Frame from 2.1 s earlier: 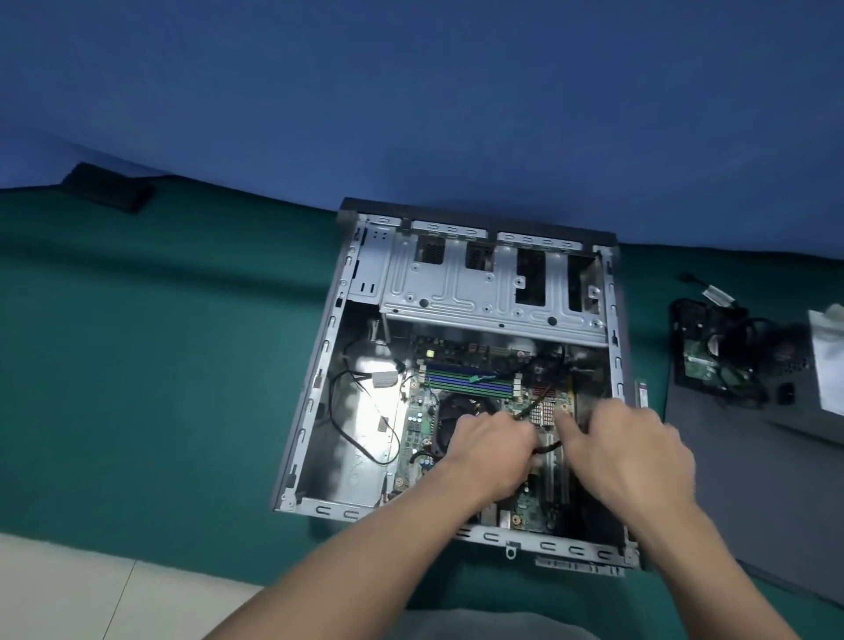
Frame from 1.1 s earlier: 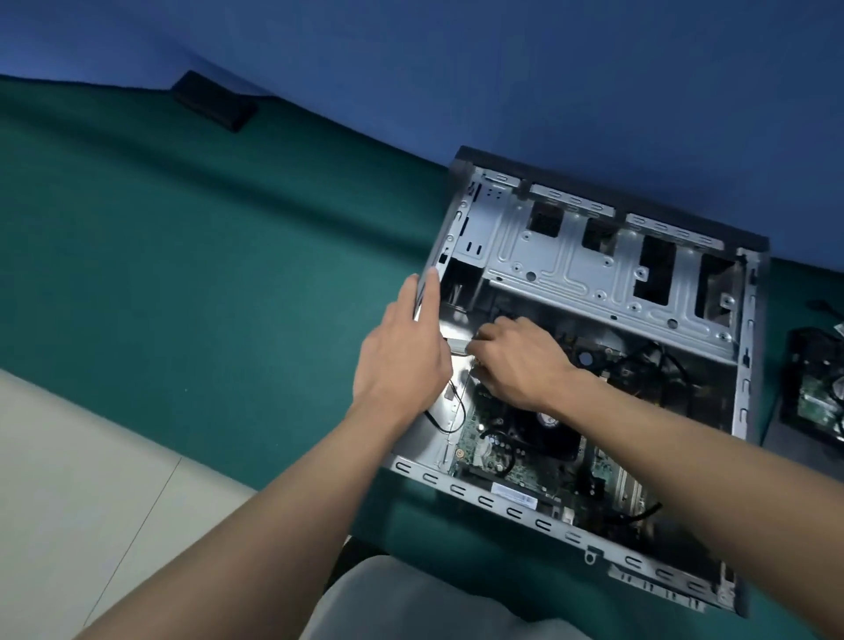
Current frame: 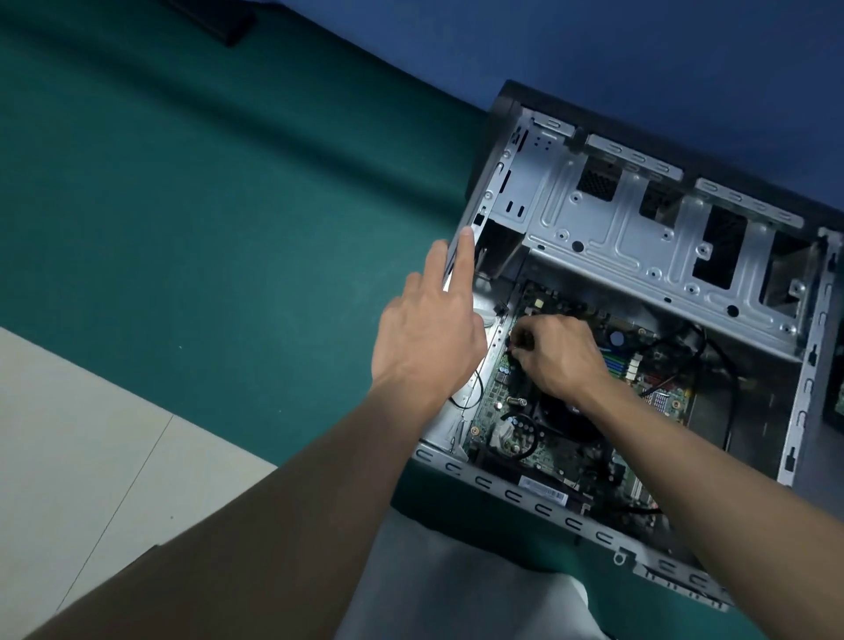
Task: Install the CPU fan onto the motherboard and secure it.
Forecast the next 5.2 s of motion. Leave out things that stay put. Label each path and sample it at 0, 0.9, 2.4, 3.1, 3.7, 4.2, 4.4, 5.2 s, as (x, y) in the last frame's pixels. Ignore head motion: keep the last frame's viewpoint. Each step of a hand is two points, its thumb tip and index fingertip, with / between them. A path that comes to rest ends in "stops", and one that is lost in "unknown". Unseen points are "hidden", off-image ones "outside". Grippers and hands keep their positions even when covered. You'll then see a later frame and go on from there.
right hand: (518, 345)/(516, 344) (519, 341)/(513, 339) (522, 345)/(527, 351) (522, 346)/(524, 348) (523, 352)/(527, 353) (523, 352)/(529, 355) (508, 354)/(531, 361) (527, 350)/(521, 348)

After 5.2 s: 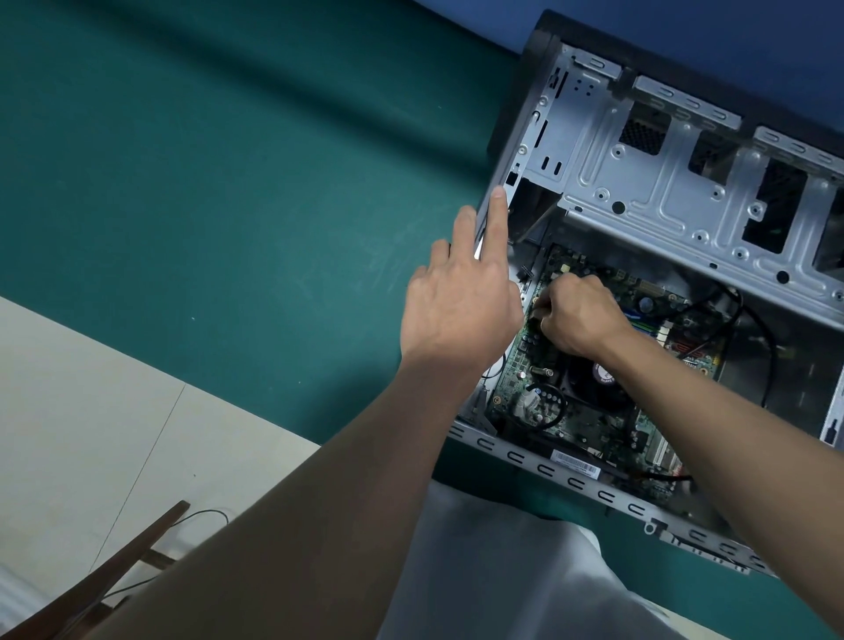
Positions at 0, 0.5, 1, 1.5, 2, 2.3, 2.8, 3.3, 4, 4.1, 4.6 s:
yellow-handled screwdriver: hidden hidden hidden hidden (790, 444) (760, 442) outside (773, 373) (701, 365) (715, 380) (732, 382)
CPU fan power cable plug: (541, 307) (536, 312) (553, 335) hidden hidden hidden hidden hidden hidden hidden hidden
black cable with yellow connector: hidden hidden hidden hidden (646, 372) (646, 372) (646, 372) (646, 372) (661, 378) (685, 399) (701, 399)
left hand: (495, 279)/(485, 190) (496, 280)/(486, 190) (500, 278)/(493, 187) (534, 305)/(537, 224) (642, 402)/(646, 322) (636, 398)/(643, 322) (683, 441)/(647, 323) (672, 430)/(617, 342) (661, 402)/(622, 345) (663, 401)/(621, 344) (672, 424)/(616, 336)
right hand: (552, 317)/(545, 315) (539, 312)/(544, 310) (570, 333)/(596, 336) (585, 329)/(589, 309) (821, 454)/(815, 441) (768, 463)/(771, 457) outside (783, 347)/(788, 354) (715, 353)/(721, 362) (720, 359)/(750, 380) (730, 371)/(731, 371)

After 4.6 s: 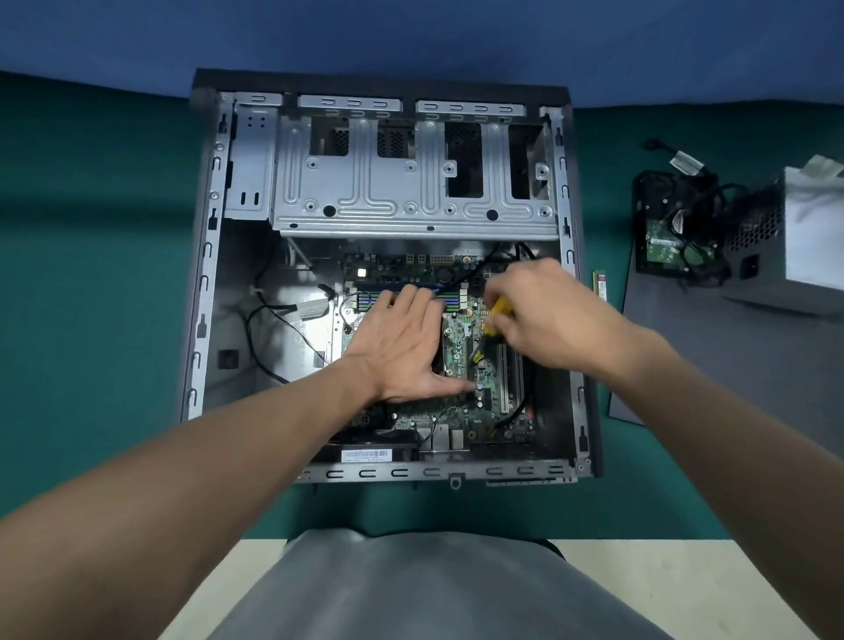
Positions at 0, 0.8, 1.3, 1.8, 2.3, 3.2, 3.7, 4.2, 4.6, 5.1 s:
yellow-handled screwdriver: (494, 319) (488, 298) (455, 327) (456, 331) (469, 318) (446, 334) (452, 337) (446, 328) (449, 321) (439, 326)
left hand: (477, 375)/(420, 314) (462, 370)/(424, 321) (461, 370)/(422, 327) (462, 371)/(432, 310) (464, 371)/(429, 317) (464, 374)/(435, 312) (465, 377)/(435, 311) (464, 374)/(434, 309) (463, 374)/(434, 309) (456, 383)/(429, 318)
right hand: (487, 310)/(491, 310) (488, 281)/(490, 280) (484, 308)/(474, 325) (455, 301)/(459, 293) (467, 294)/(491, 311) (439, 316)/(464, 330) (450, 314)/(477, 324) (449, 309)/(458, 310) (454, 293)/(459, 301) (451, 310)/(458, 321)

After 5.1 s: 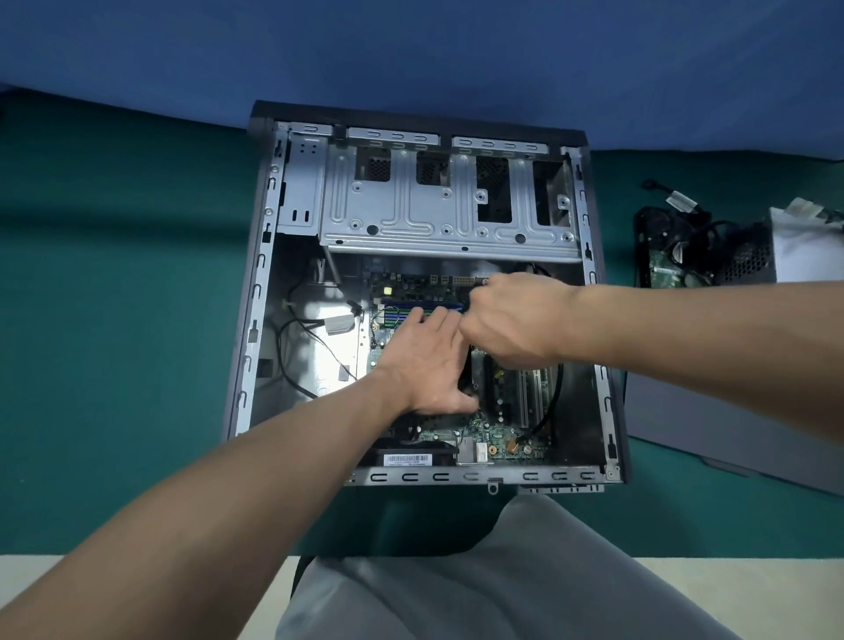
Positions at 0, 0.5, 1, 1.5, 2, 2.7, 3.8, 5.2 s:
yellow-handled screwdriver: (477, 337) (481, 340) (474, 338) (482, 335) (499, 328) (491, 336) (500, 327) (493, 332)
right hand: (487, 323)/(498, 331) (482, 332)/(508, 340) (472, 328)/(484, 331) (497, 336)/(499, 341) (496, 311)/(500, 310) (502, 331)/(504, 335) (494, 308)/(503, 308) (507, 320)/(507, 330)

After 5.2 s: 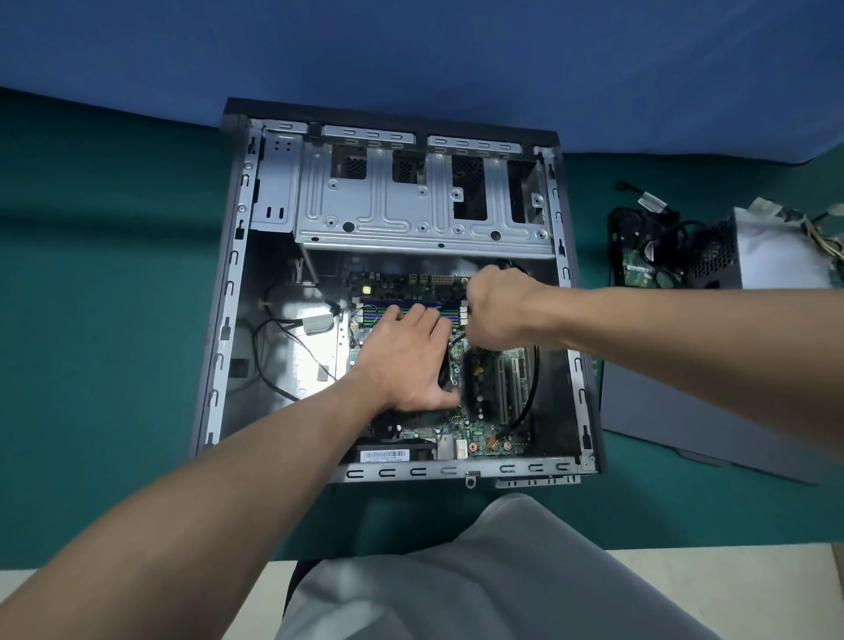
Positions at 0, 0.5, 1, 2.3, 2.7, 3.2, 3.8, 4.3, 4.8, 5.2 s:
right hand: (482, 315)/(483, 325) (480, 298)/(484, 308) (472, 320)/(491, 326) (467, 300)/(474, 307) (470, 315)/(495, 328) (477, 318)/(483, 325) (482, 311)/(478, 314) (468, 304)/(486, 319) (471, 295)/(481, 307) (457, 321)/(478, 327)

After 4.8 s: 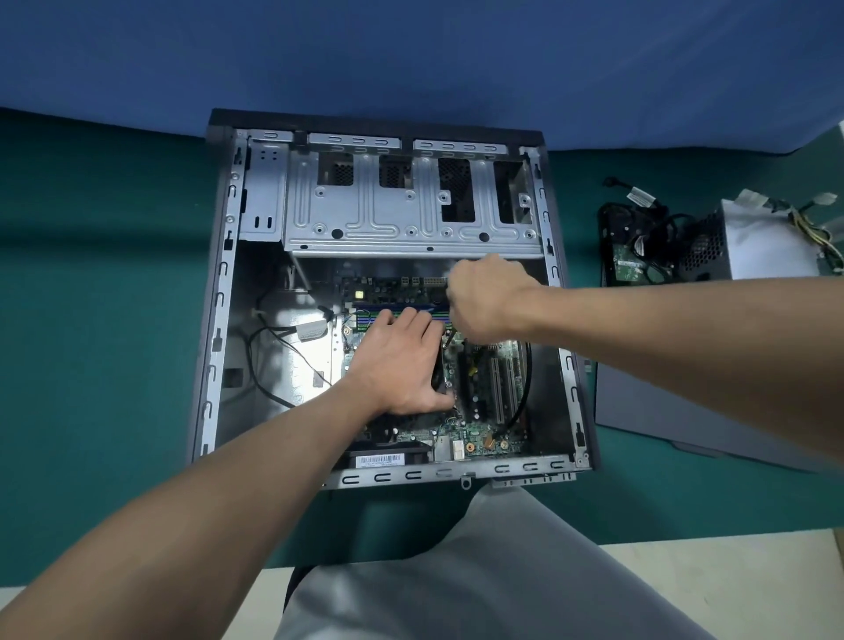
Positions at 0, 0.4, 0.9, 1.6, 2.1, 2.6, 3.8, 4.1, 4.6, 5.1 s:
yellow-handled screwdriver: (459, 327) (450, 334) (450, 339) (451, 334) (450, 343) (453, 331) (456, 335) (450, 336) (468, 324) (469, 317)
right hand: (461, 298)/(471, 309) (447, 324)/(469, 329) (442, 329)/(449, 327) (454, 320)/(473, 325) (448, 340)/(449, 335) (463, 314)/(457, 306) (457, 322)/(462, 320) (450, 315)/(465, 331) (466, 311)/(470, 314) (466, 298)/(478, 306)

